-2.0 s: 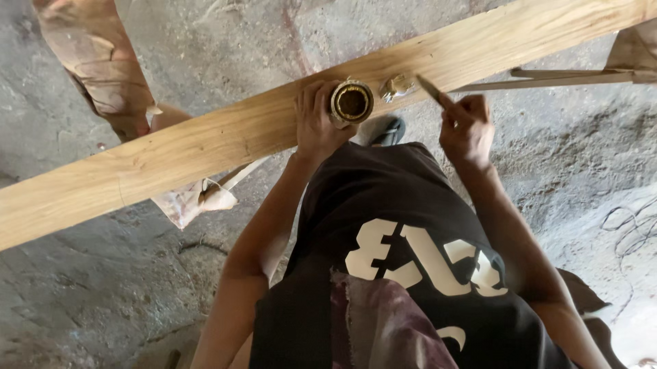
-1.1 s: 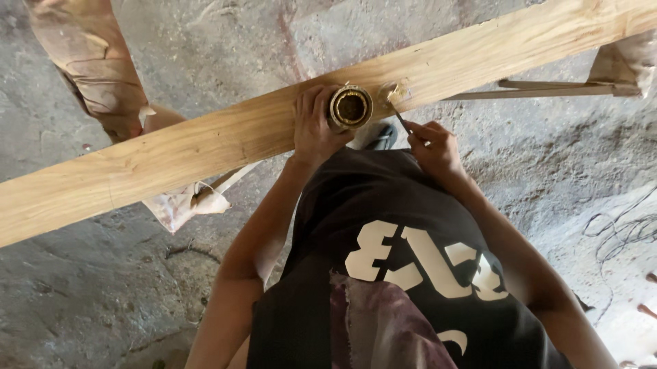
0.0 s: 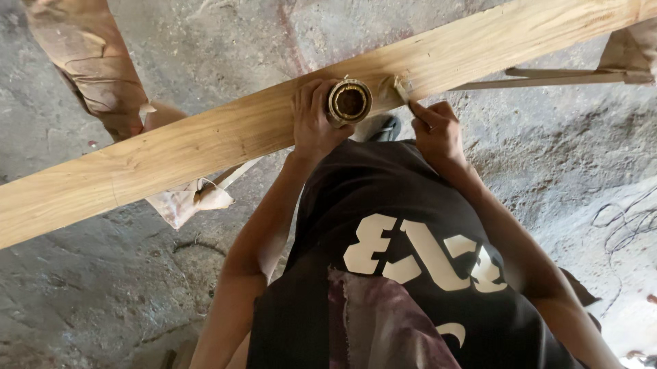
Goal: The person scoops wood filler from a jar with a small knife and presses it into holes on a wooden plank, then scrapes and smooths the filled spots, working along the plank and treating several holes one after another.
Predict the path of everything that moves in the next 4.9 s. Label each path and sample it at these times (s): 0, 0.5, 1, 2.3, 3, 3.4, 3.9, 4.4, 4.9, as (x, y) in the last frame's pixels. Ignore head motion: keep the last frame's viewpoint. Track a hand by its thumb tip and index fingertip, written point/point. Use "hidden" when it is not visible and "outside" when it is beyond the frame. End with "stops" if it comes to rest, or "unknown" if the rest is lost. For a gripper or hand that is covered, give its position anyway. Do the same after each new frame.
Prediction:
small knife with dark handle: (409, 101) (429, 92) (407, 102) (415, 101) (422, 97) (421, 91) (417, 94) stops
left hand: (351, 117)/(335, 82) (353, 116)/(335, 81) (355, 120)/(336, 85) (350, 119)/(333, 86) (351, 120)/(335, 86) (351, 117)/(335, 83) (350, 120)/(333, 83) (361, 118)/(329, 83) (350, 113)/(324, 88)
right hand: (417, 121)/(413, 103) (430, 100)/(421, 93) (432, 106)/(420, 101) (423, 112)/(414, 101) (432, 107)/(423, 95) (436, 97)/(430, 86) (435, 110)/(421, 94) (427, 106)/(416, 93) (424, 107)/(415, 97)

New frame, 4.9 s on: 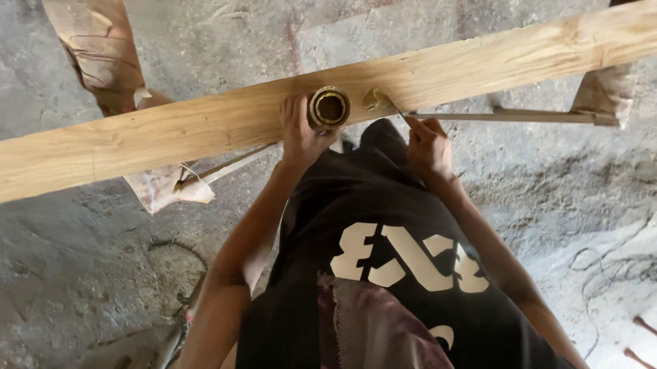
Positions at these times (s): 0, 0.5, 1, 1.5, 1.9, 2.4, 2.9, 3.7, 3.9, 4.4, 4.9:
small open can of wood filler: (328, 109) (301, 171) (266, 225) (182, 283) (110, 343) outside outside outside outside stops
small knife with dark handle: (404, 117) (417, 86) (409, 76) (424, 77) (259, 110) (16, 145) outside outside outside outside (4, 249)
left hand: (340, 123)/(316, 94) (319, 174)/(277, 162) (287, 215)/(240, 222) (214, 262)/(168, 277) (146, 317)/(105, 332) (48, 354)/(35, 368) outside outside outside outside outside
right hand: (414, 128)/(406, 116) (428, 98)/(424, 75) (427, 91)/(404, 70) (429, 93)/(423, 86) (270, 119)/(264, 113) (36, 147)/(26, 143) outside outside outside outside (10, 267)/(11, 253)

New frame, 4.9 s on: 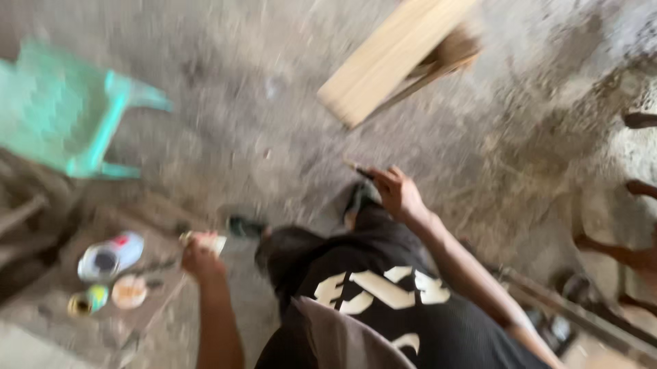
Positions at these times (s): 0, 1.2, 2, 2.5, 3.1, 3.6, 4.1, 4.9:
small knife with dark handle: (364, 172) outside outside outside outside outside outside outside
small white and red hardener tube: (207, 242) outside outside outside outside outside outside (495, 62)
left hand: (192, 232)/(200, 230) outside outside outside outside outside outside (493, 58)/(485, 65)
right hand: (378, 184)/(372, 171) outside outside outside outside outside outside outside

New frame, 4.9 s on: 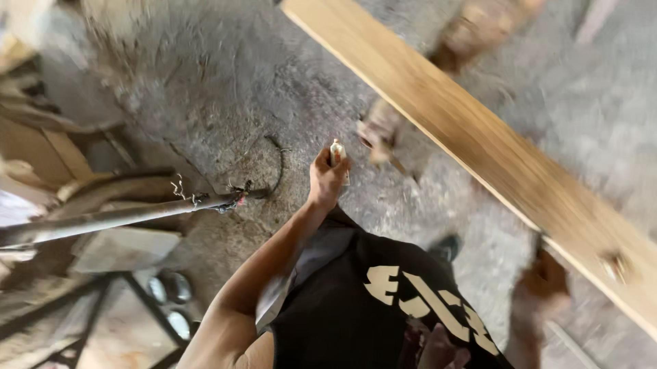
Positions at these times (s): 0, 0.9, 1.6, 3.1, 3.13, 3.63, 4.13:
small knife with dark handle: (540, 244) outside outside (306, 274) (309, 282) (435, 351) (586, 319)
small white and red hardener tube: (337, 153) (183, 23) outside outside outside hidden hidden
left hand: (346, 159)/(343, 157) (188, 21)/(189, 24) outside (339, 146)/(355, 139) (356, 153)/(372, 146) (558, 236)/(585, 210) (556, 228)/(570, 190)
right hand: (540, 268)/(540, 253) outside (280, 4)/(281, 4) (293, 271)/(298, 269) (296, 278)/(302, 277) (417, 359)/(428, 358) (572, 339)/(586, 327)

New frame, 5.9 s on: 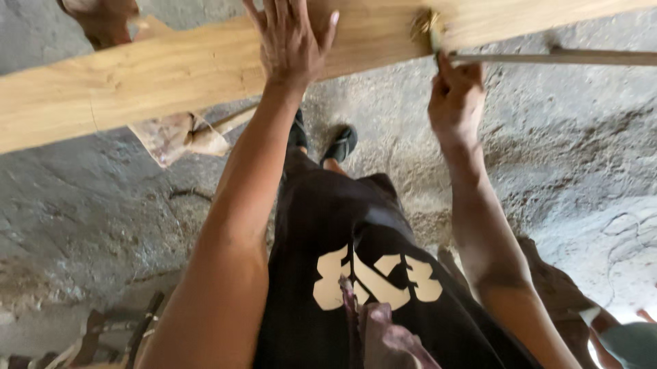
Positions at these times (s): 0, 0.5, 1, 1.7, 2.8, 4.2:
small knife with dark handle: (437, 47) (453, 33) (444, 45) (462, 38) (430, 41) (425, 57)
right hand: (445, 68)/(440, 51) (463, 50)/(453, 40) (438, 74)/(433, 55) (463, 57)/(453, 41) (427, 72)/(426, 51) (434, 69)/(428, 49)

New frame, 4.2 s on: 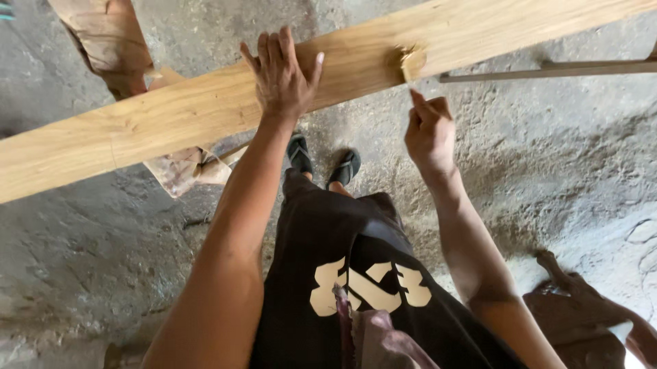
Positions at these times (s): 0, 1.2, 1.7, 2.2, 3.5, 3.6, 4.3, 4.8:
small knife with dark handle: (411, 84) (429, 59) (416, 79) (437, 75) (433, 71) (427, 66) (440, 59) (424, 76)
right hand: (420, 94)/(413, 77) (439, 64)/(422, 58) (412, 94)/(408, 80) (444, 72)/(428, 67) (440, 72)/(431, 68) (439, 72)/(426, 64) (463, 59)/(440, 52) (432, 97)/(427, 83)

